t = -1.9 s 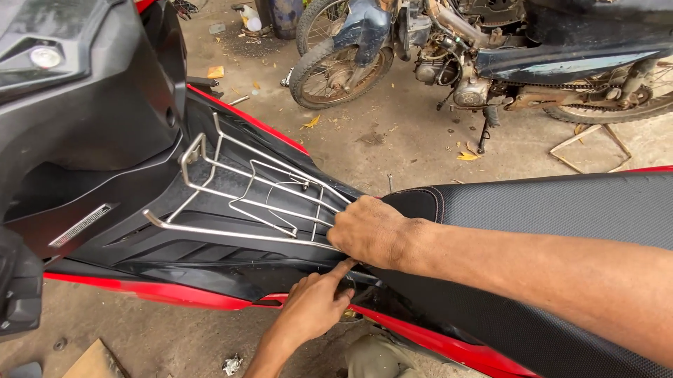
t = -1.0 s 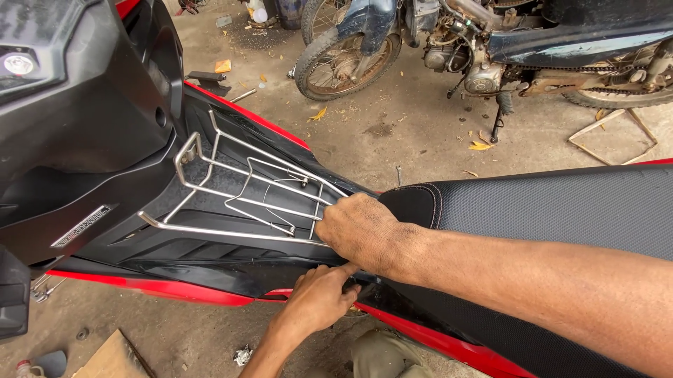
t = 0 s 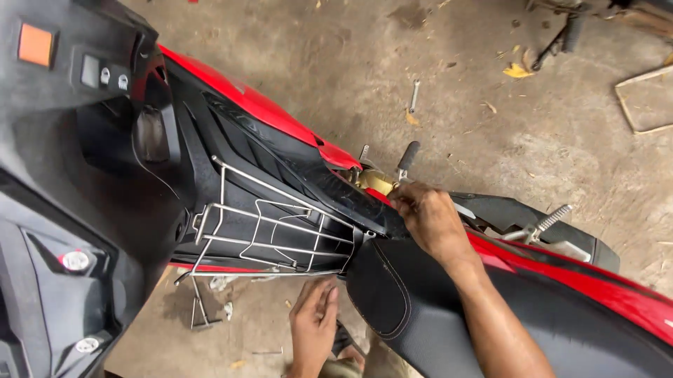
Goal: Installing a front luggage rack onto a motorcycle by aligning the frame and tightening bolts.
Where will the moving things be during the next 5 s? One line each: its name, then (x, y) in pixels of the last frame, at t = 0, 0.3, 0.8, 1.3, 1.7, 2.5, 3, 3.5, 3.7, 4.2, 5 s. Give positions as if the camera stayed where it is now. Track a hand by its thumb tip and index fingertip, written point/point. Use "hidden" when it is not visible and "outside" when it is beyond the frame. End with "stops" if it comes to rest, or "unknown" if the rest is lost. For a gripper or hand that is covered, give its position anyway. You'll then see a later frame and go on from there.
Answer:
left hand: (333, 291)/(336, 279) (333, 260)/(348, 231) (335, 251)/(337, 239) (337, 252)/(340, 241) (339, 251)/(340, 243) (337, 251)/(340, 239) (337, 252)/(341, 240) (337, 251)/(341, 239) (337, 252)/(341, 239) (337, 249)/(341, 237) (332, 252)/(336, 235)
right hand: (401, 204)/(391, 199) (386, 208)/(380, 204) (380, 219)/(375, 216) (370, 227)/(363, 227) (364, 229)/(380, 237) (391, 224)/(360, 227) (378, 231)/(383, 228) (389, 225)/(361, 221) (377, 231)/(362, 225) (387, 217)/(359, 214) (435, 259)/(418, 230)

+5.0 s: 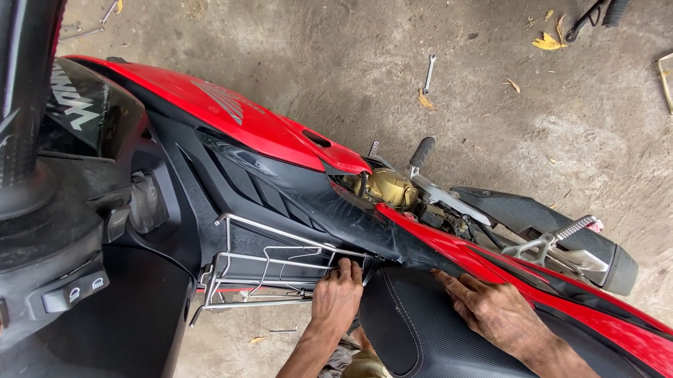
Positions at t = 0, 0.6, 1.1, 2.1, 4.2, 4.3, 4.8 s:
left hand: (346, 279)/(350, 263) (342, 282)/(348, 261) (361, 304)/(359, 290) unknown
right hand: (452, 301)/(435, 270) (453, 299)/(445, 269) outside unknown

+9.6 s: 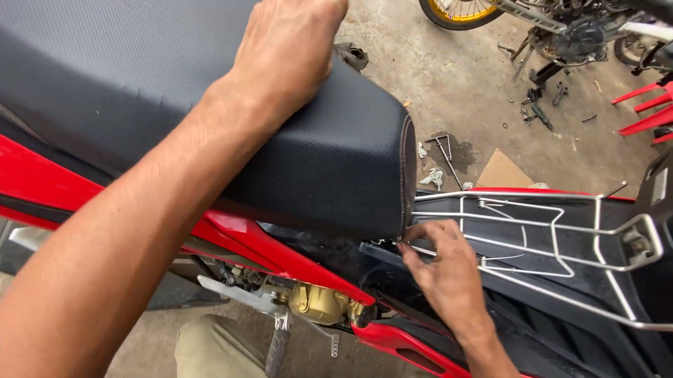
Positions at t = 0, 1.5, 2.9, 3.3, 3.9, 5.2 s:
chrome wire luggage rack: (526, 242) (533, 229) (526, 231) (524, 233) (529, 230) (534, 237)
right hand: (401, 248)/(405, 239) (404, 191)/(399, 188) (403, 200)/(403, 199) (402, 197)/(402, 199) (399, 192)/(401, 198) (399, 196)/(396, 197)

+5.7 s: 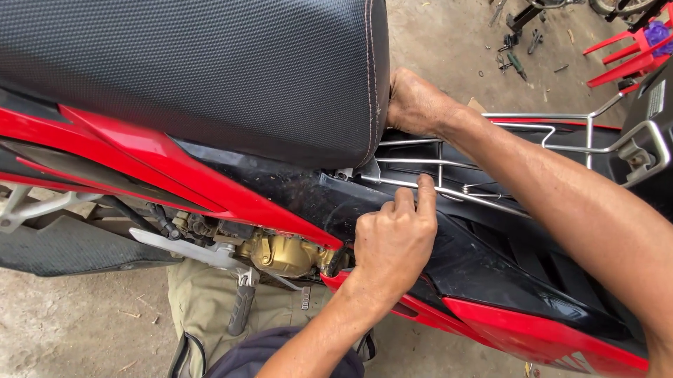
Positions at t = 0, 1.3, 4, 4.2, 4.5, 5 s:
chrome wire luggage rack: (510, 160) (504, 167) (492, 160) stops
left hand: (414, 207)/(421, 178) (432, 225)/(416, 217) (374, 306)/(386, 276) (429, 282)/(431, 288) (437, 250)/(445, 227) (441, 254)/(446, 234)

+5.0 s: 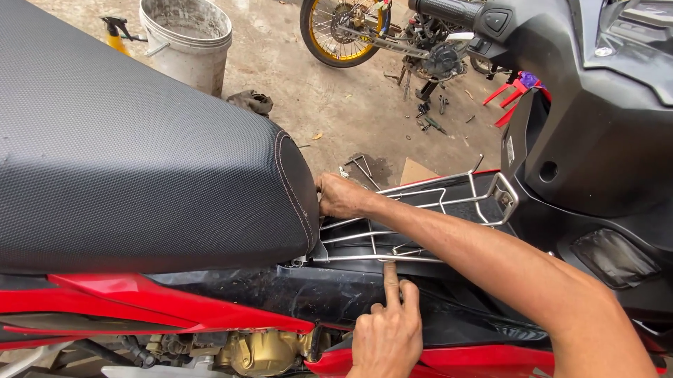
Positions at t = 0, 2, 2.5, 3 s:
right hand: (313, 214)/(298, 215) (313, 215)/(310, 214) (317, 210)/(316, 206) (322, 210)/(313, 213)

